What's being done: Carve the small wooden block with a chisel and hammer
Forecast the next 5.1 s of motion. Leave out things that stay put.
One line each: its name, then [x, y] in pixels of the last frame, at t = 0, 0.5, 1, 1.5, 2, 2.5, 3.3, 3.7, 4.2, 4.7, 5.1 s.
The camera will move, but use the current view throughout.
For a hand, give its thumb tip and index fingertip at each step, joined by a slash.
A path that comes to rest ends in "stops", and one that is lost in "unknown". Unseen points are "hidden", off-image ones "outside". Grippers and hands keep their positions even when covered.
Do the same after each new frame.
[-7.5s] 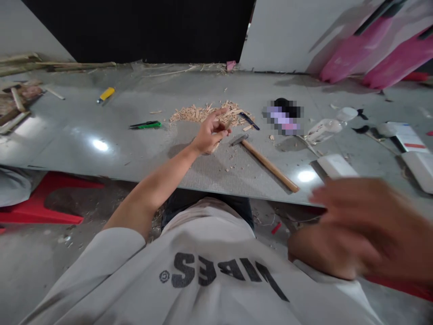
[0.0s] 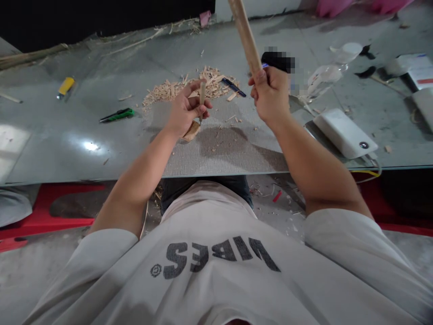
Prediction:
wooden-handled hammer: hidden [239, 37] [226, 74] [226, 69] [229, 65] [230, 48] [227, 51] [222, 75] [226, 68] [226, 57] [221, 78]
small chisel: [202, 99] [194, 94] [189, 94] stops
small wooden block: [191, 131] [185, 126] stops
left hand: [210, 100]/[204, 81] [202, 98]/[195, 76] [195, 97]/[184, 72] [193, 96]/[182, 69] [193, 97]/[181, 68] [193, 95]/[186, 67] [192, 94]/[181, 67] [194, 93]/[179, 67] [193, 97]/[182, 69] stops

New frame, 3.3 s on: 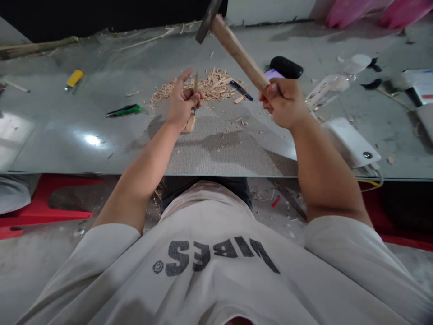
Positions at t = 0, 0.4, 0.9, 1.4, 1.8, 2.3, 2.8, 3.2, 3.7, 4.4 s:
wooden-handled hammer: [239, 54] [231, 78] [236, 71] [236, 60] [231, 80] [234, 64] [235, 62] [236, 77] [231, 81] [238, 73]
left hand: [199, 95]/[190, 67] [202, 94]/[188, 66] [200, 97]/[191, 69] [201, 96]/[190, 67] [202, 98]/[191, 67] [200, 92]/[189, 65] [202, 94]/[194, 69] [204, 91]/[214, 93] [204, 95]/[193, 70] [206, 94]/[192, 68]
right hand: [258, 81]/[260, 103] [249, 89]/[259, 105] [253, 83]/[261, 104] [246, 88]/[260, 104] [244, 92]/[259, 107] [254, 82]/[260, 104] [254, 83]/[263, 103] [253, 86]/[263, 103] [247, 94]/[258, 106] [257, 87]/[265, 103]

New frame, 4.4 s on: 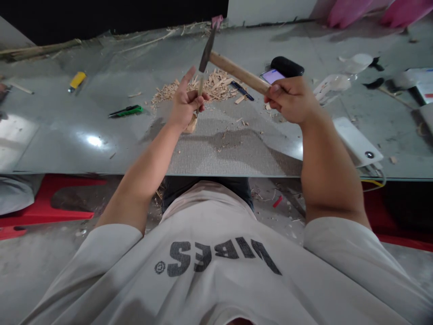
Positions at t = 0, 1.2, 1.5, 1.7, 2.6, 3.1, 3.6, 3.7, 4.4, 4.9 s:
wooden-handled hammer: [239, 73] [272, 31] [251, 46] [246, 53] [244, 58] stops
small chisel: [200, 93] [212, 105] [211, 104] [209, 101] [203, 99] [206, 99] [206, 100] [207, 99] [201, 95] [200, 95]
left hand: [207, 94]/[194, 69] [221, 103]/[222, 85] [221, 102]/[221, 82] [221, 96]/[218, 73] [208, 93]/[203, 79] [213, 96]/[211, 78] [212, 96]/[207, 78] [212, 96]/[206, 78] [207, 91]/[200, 70] [208, 91]/[198, 69]
right hand: [258, 88]/[266, 103] [281, 57]/[277, 87] [265, 70]/[267, 95] [260, 74]/[264, 98] [255, 73]/[259, 100] [253, 74]/[259, 99] [253, 74]/[260, 100] [254, 74]/[260, 100] [257, 71]/[259, 99] [255, 69]/[260, 98]

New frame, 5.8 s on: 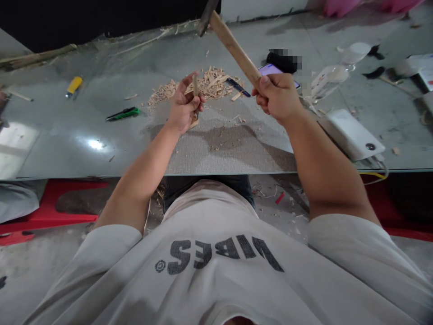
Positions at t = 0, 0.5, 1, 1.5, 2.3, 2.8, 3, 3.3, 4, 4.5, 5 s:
wooden-handled hammer: [235, 51] [224, 79] [227, 78] [246, 49] [237, 55] [234, 70] [239, 52] [233, 72] [240, 51] [239, 62] [236, 71]
right hand: [250, 68]/[257, 93] [244, 84]/[255, 103] [252, 85]/[258, 101] [271, 74]/[269, 94] [267, 70]/[268, 94] [265, 75]/[266, 96] [263, 72]/[268, 95] [259, 77]/[266, 97] [268, 71]/[269, 94] [265, 72]/[269, 94] [265, 75]/[268, 95]

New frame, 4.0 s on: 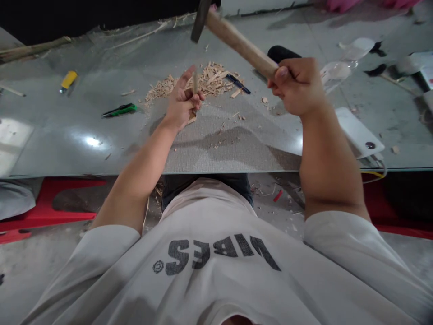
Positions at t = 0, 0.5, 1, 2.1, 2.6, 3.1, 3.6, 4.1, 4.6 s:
wooden-handled hammer: [242, 45] [240, 57] [237, 66] [234, 71] [235, 55] [230, 71] [230, 66] [229, 65] [233, 56]
small chisel: [195, 89] [196, 91] [196, 92] [197, 92] [196, 92] [194, 93] [191, 97] [183, 98] [185, 89]
left hand: [203, 93]/[194, 68] [199, 95]/[193, 66] [197, 90]/[196, 69] [190, 92]/[192, 68] [197, 94]/[193, 75] [189, 83]/[190, 72] [168, 75]/[200, 77] [165, 63]/[185, 77] [164, 64]/[186, 69]
right hand: [271, 67]/[270, 92] [267, 68]/[270, 91] [268, 72]/[269, 92] [256, 76]/[266, 95] [255, 77]/[265, 95] [250, 82]/[261, 99] [251, 78]/[259, 98] [251, 78]/[259, 99] [261, 71]/[261, 95]

